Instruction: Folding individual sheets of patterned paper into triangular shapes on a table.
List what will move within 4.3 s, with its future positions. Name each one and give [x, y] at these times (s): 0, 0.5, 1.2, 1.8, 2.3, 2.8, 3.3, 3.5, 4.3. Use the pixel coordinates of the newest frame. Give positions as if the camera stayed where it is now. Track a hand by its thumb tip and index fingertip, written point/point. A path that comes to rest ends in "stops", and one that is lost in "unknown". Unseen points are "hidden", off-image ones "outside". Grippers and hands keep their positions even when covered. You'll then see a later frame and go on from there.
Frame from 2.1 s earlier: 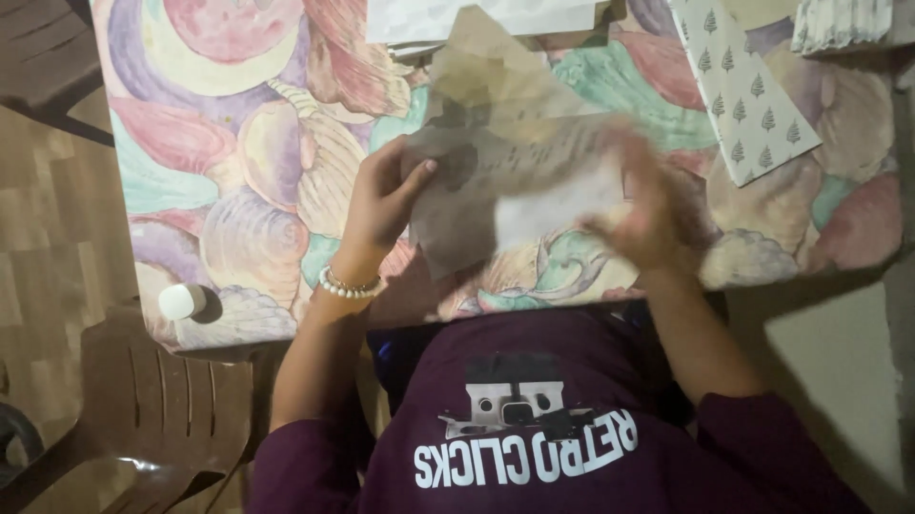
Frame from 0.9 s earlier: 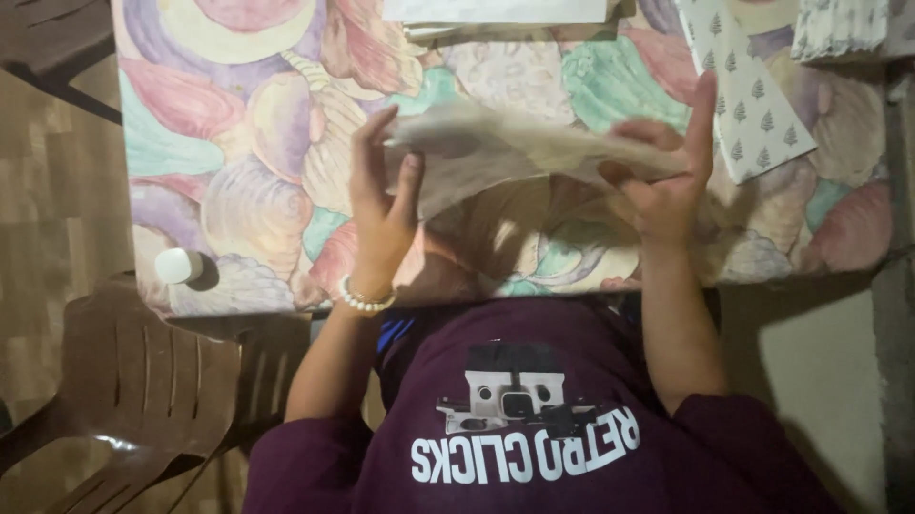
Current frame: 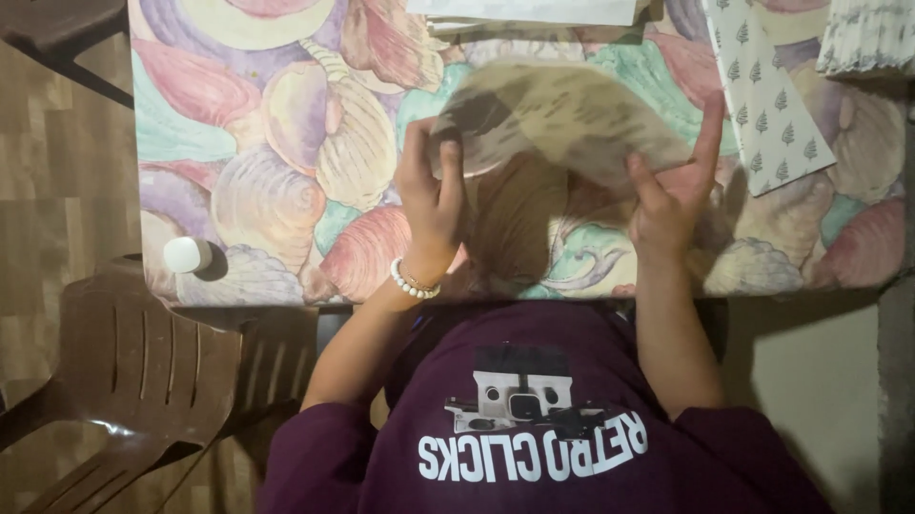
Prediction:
white leaf-patterned paper sheet: [558, 120] [548, 117] [543, 91] [541, 85] [538, 83] [517, 81] [518, 80] [519, 81] [519, 190]
left hand: [445, 138]/[454, 130] [432, 127]/[439, 120] [425, 114]/[437, 107] [411, 99]/[428, 88] [424, 99]/[437, 90] [426, 102]/[438, 89] [426, 103]/[437, 82] [426, 103]/[440, 87] [428, 131]/[433, 108]
right hand: [629, 149]/[724, 99] [639, 145]/[738, 83] [624, 128]/[706, 60] [610, 121]/[675, 51] [611, 110]/[676, 40] [563, 43]/[564, 21] [554, 40]/[554, 26] [549, 38]/[556, 27] [506, 117]/[505, 125]

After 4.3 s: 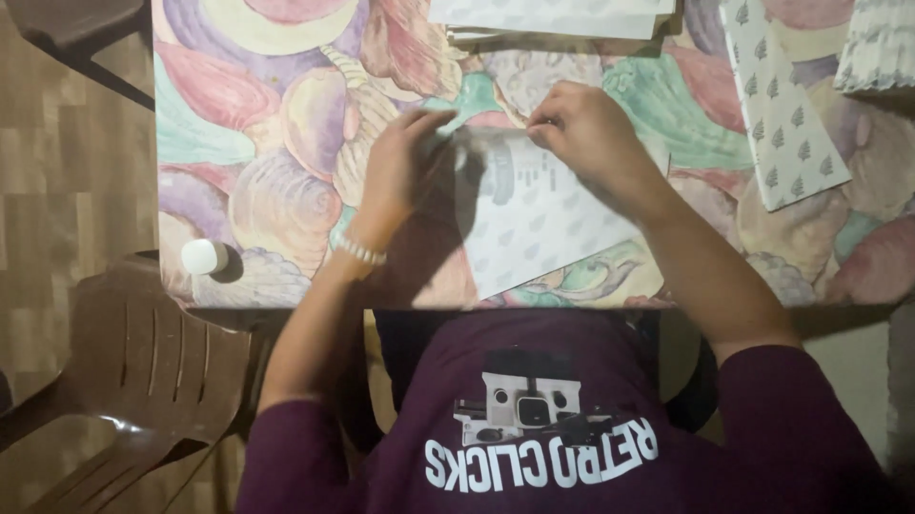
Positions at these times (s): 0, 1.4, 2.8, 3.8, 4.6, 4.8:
white leaf-patterned paper sheet: [540, 200] [541, 206] [564, 199] stops
left hand: [451, 139]/[457, 116] [472, 149]/[496, 135] [494, 172]/[511, 136] [495, 168]/[523, 138] [494, 165]/[538, 126] [502, 163]/[542, 130]
right hand: [530, 127]/[529, 135] [569, 137]/[506, 122] [620, 136]/[607, 138] [657, 153]/[573, 127] stops

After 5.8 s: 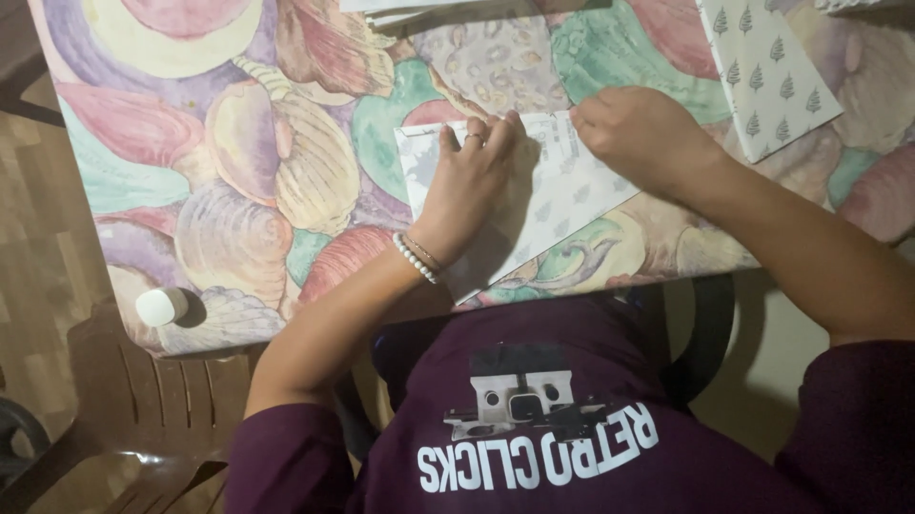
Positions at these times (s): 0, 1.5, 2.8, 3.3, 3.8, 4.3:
white leaf-patterned paper sheet: [532, 186] [539, 183] [499, 138] [478, 126] [472, 118] [570, 219]
left hand: [506, 159]/[509, 113] [522, 152]/[550, 106] [416, 147]/[422, 147] [414, 161]/[408, 159] [419, 157]/[408, 156] [408, 243]/[325, 135]
right hand: [614, 128]/[598, 135] [657, 114]/[604, 115] [573, 152]/[592, 53] [494, 147]/[511, 116] [488, 147]/[518, 102] [582, 170]/[520, 127]

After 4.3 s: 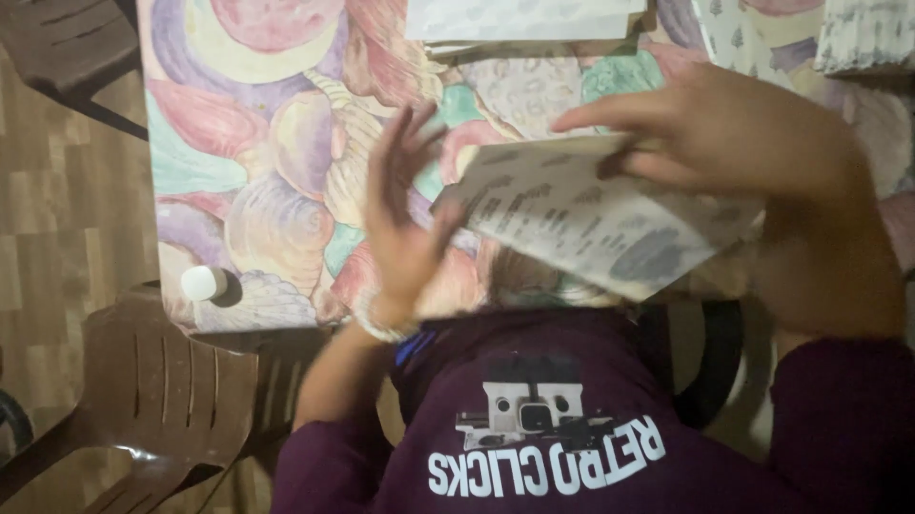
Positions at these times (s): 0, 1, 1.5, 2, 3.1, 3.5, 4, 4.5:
white leaf-patterned paper sheet: [600, 211] [570, 163] [568, 185] [563, 163] [564, 172] stops
left hand: [468, 203]/[406, 109] [462, 174]/[467, 154] [454, 228]/[465, 225] [452, 211]/[459, 203] [458, 232]/[462, 216] [466, 219]/[467, 207] [470, 230]/[463, 212] [465, 223]/[468, 216]
right hand: [614, 167]/[562, 128] [522, 268]/[526, 227] [518, 253]/[525, 229] [527, 243]/[520, 220] [522, 255]/[519, 218] [520, 255]/[517, 217] [520, 253]/[517, 217] [530, 230]/[521, 219]

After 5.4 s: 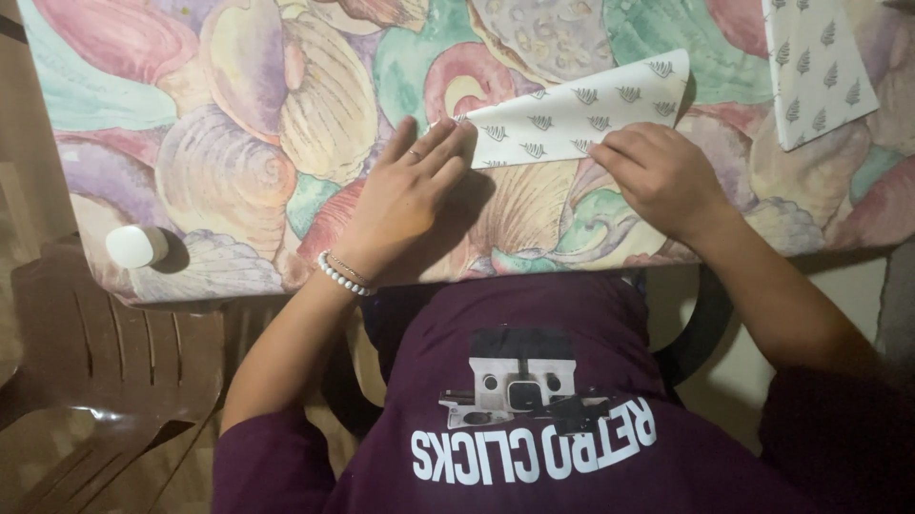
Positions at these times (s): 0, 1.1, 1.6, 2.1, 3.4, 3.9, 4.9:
left hand: [462, 176]/[461, 168] [489, 195]/[510, 161] [483, 184]/[493, 169] [511, 205]/[494, 190] [479, 167]/[491, 168] [500, 169]/[504, 164] [510, 179]/[503, 165]
right hand: [607, 156]/[599, 149] [622, 151]/[619, 148] [621, 159]/[624, 152] [602, 161]/[598, 157] [624, 75]/[622, 69] [616, 158]/[599, 150] [604, 181]/[612, 158]

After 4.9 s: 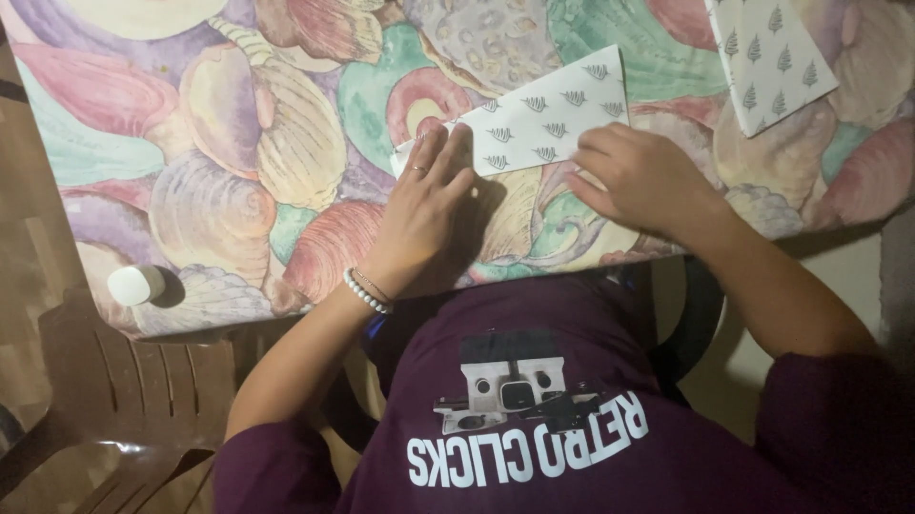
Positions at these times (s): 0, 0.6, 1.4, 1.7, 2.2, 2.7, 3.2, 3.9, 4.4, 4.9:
white leaf-patterned paper sheet: [529, 124] [516, 125] [524, 127] [525, 126] [522, 126] [528, 122] [533, 123] [562, 70] [735, 43] [782, 46]
left hand: [475, 190]/[467, 178] [481, 205]/[461, 195] [484, 238]/[475, 191] [489, 230]/[488, 173] [490, 223]/[486, 174] [490, 214]/[480, 176] [479, 193]/[455, 143] [411, 166]/[374, 108] [394, 176]/[359, 122] [400, 176]/[366, 123]
right hand: [568, 184]/[574, 160] [525, 124]/[524, 74] [555, 162]/[545, 159] [578, 162]/[557, 163] [606, 150]/[592, 155] [472, 149]/[472, 119] [558, 94]/[581, 35] [625, 28]/[611, 28] [696, 24]/outside [718, 10]/outside

